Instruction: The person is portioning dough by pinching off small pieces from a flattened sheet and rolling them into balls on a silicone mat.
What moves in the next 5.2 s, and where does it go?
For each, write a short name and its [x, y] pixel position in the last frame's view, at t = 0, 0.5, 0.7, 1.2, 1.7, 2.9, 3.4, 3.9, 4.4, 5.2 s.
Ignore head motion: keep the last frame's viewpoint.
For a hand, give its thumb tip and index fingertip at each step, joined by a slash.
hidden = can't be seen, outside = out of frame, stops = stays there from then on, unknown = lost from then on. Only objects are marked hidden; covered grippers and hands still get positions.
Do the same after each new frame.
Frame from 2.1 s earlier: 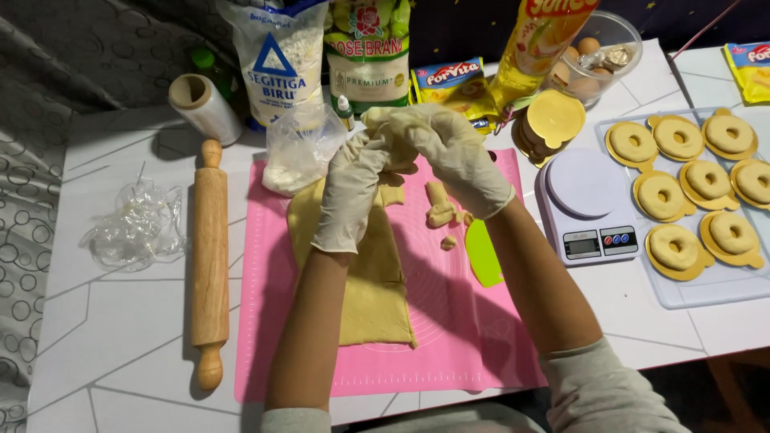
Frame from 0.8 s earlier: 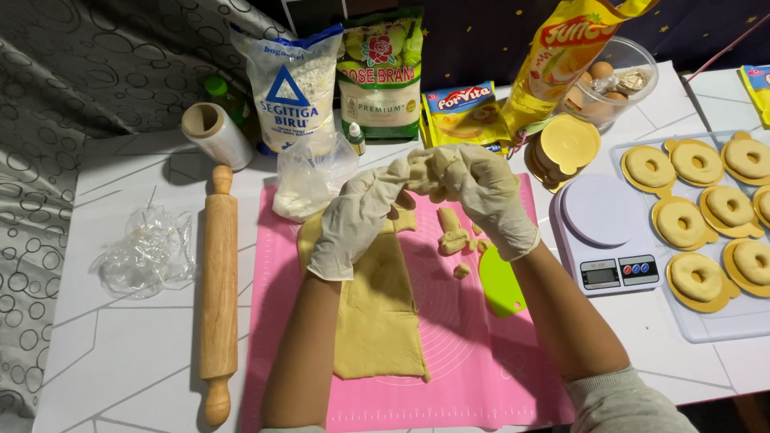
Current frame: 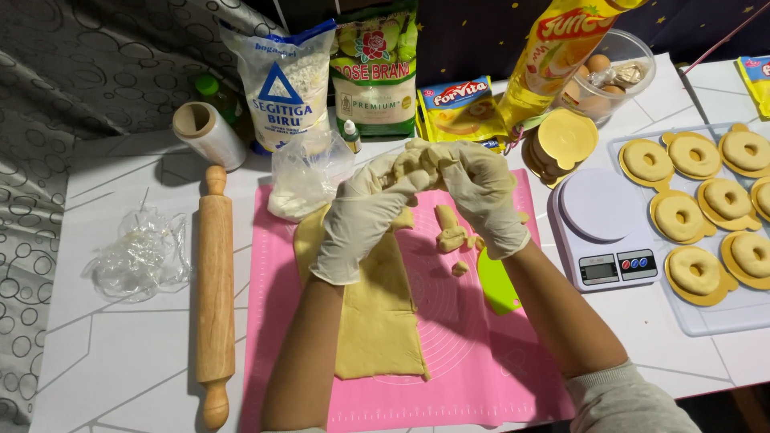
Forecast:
small lump of pale yellow dough: [413, 166] [411, 168] [409, 174] [409, 172] [397, 171] [416, 183] [413, 158] [402, 157] [410, 162] [414, 169]
left hand: [404, 169]/[405, 157] [423, 183]/[425, 156] [396, 163]/[404, 169] [396, 179]/[401, 171] [388, 156]/[389, 153] [400, 178]/[410, 160] [396, 162]/[389, 145] [402, 163]/[398, 147] [403, 175]/[420, 170] [408, 174]/[402, 171]
right hand: [434, 155]/[430, 174] [419, 164]/[408, 152] [402, 186]/[402, 129] [396, 191]/[398, 135] [410, 156]/[397, 140] [407, 198]/[406, 143] [427, 153]/[427, 149] [420, 170]/[415, 126] [420, 164]/[423, 141] [422, 174]/[432, 178]

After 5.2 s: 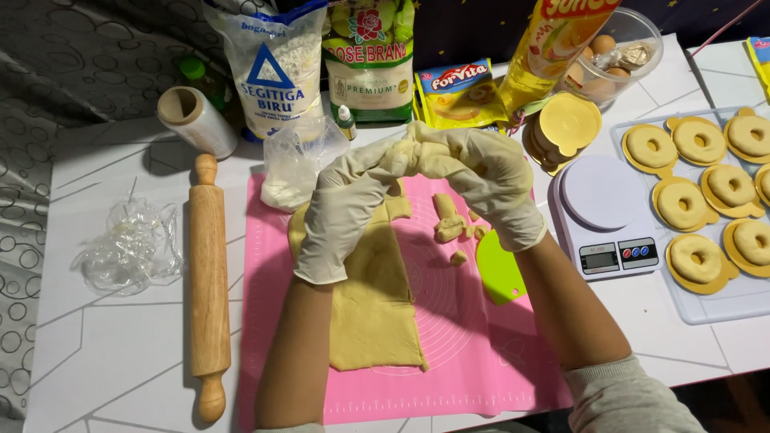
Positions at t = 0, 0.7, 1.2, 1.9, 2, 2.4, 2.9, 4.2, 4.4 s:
small lump of pale yellow dough: [413, 156] [420, 180] [396, 177] [334, 172] [335, 180] [346, 183] [334, 161] [338, 177] [347, 164]
left hand: [406, 161]/[399, 159] [409, 159]/[407, 158] [361, 145]/[401, 135] [301, 139]/[337, 127] [307, 147]/[329, 153] [326, 148]/[346, 152] [314, 141]/[349, 123] [301, 151]/[358, 147] [325, 140]/[374, 130]
right hand: [420, 161]/[431, 165] [403, 205]/[401, 122] [383, 198]/[395, 122] [501, 101]/[486, 109] [502, 100]/[489, 104] [500, 106]/[489, 106] [497, 105]/[490, 113] [484, 106]/[454, 150] [484, 103]/[452, 146]

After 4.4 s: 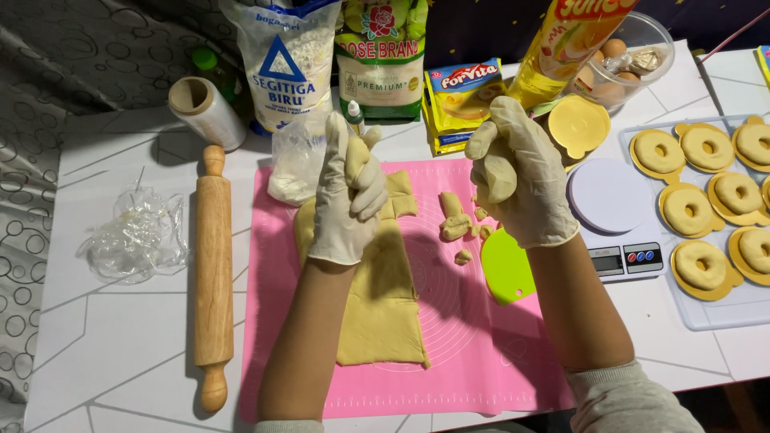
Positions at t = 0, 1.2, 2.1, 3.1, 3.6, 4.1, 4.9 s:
small lump of pale yellow dough: [357, 158] [367, 145] [341, 174] [356, 154] [350, 171] [367, 144] [352, 165]
left hand: [336, 133]/[385, 125] [337, 140]/[365, 97] [311, 138]/[348, 156] [333, 147]/[352, 120] [313, 133]/[360, 144] [347, 143]/[372, 116] [322, 138]/[368, 127]
right hand: [500, 100]/[465, 142] [496, 103]/[460, 141] [494, 105]/[462, 139] [483, 110]/[480, 126] [479, 111]/[473, 126] [478, 112]/[471, 126] [476, 113]/[465, 129]

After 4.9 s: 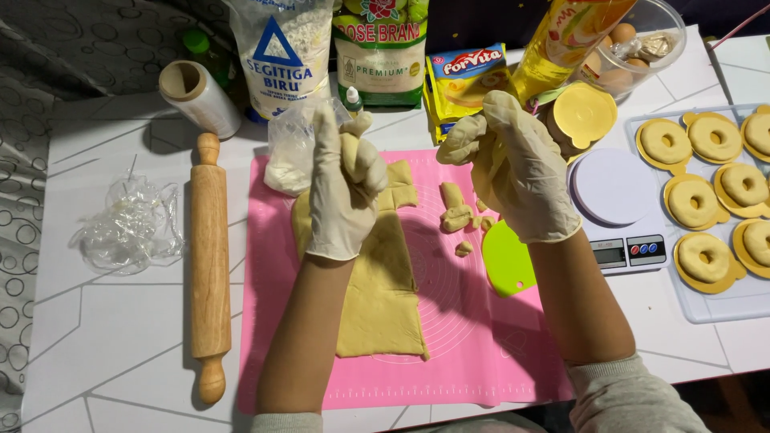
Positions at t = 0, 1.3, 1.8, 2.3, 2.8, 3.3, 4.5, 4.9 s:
small lump of pale yellow dough: [351, 155] [490, 117] [509, 120] [511, 146] [500, 131] [489, 140] [474, 129] [492, 149]
left hand: [320, 126]/[368, 115] [389, 136]/[441, 144] [358, 120]/[405, 123] [360, 121]/[407, 122] [358, 121]/[402, 123] [362, 123]/[405, 124] [366, 126]/[397, 119] [365, 125]/[399, 117]
right hand: [483, 101]/[471, 117] [468, 111]/[474, 109] [534, 77]/[507, 91] [523, 77]/[513, 116] [532, 77]/[469, 85] [499, 96]/[474, 100] [481, 96]/[442, 77] [514, 84]/[460, 123]

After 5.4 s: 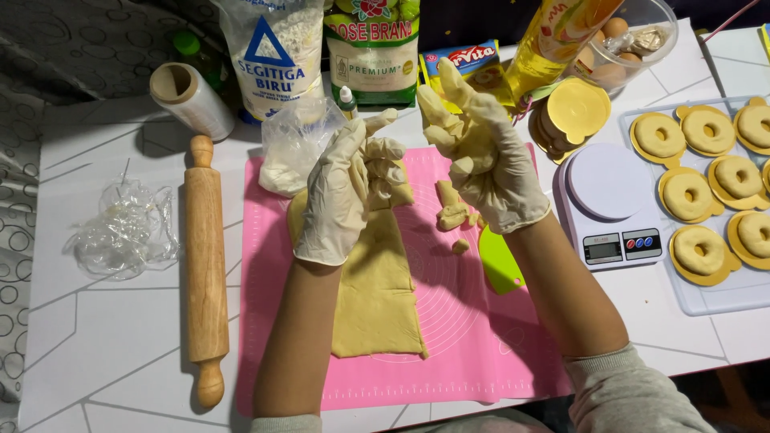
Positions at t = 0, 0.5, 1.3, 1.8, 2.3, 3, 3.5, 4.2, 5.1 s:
small lump of pale yellow dough: [451, 127] [442, 129] [348, 170] [338, 155] [340, 156] [343, 155] [350, 135] [337, 168] [346, 164]
left hand: [361, 126]/[393, 118] [341, 115]/[379, 103] [332, 133]/[348, 155] [304, 121]/[350, 110] [315, 129]/[350, 119] [305, 120]/[360, 120] [324, 119]/[355, 91] [312, 124]/[334, 165] [325, 122]/[354, 129]
right hand: [481, 94]/[439, 76] [444, 114]/[438, 91] [467, 111]/[434, 90] [478, 110]/[458, 105] [470, 114]/[460, 110] [460, 112]/[453, 102] [475, 116]/[469, 115] [456, 118]/[454, 116] [465, 125]/[465, 126]

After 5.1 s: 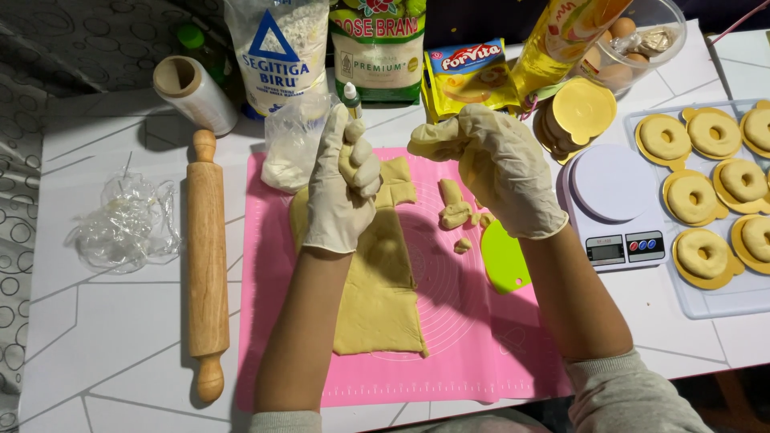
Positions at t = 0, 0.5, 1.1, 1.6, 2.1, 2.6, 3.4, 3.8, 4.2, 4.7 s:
small lump of pale yellow dough: [349, 161] [333, 166] [328, 162] [344, 153] [336, 161] [354, 134] [339, 167] [338, 153] [344, 163] [337, 172]
left hand: [329, 118]/[358, 126] [307, 123]/[340, 133] [304, 120]/[342, 140] [317, 126]/[347, 124] [298, 130]/[349, 135] [319, 128]/[348, 104] [313, 129]/[330, 149] [308, 118]/[356, 115] [318, 118]/[348, 131] [309, 117]/[331, 156]

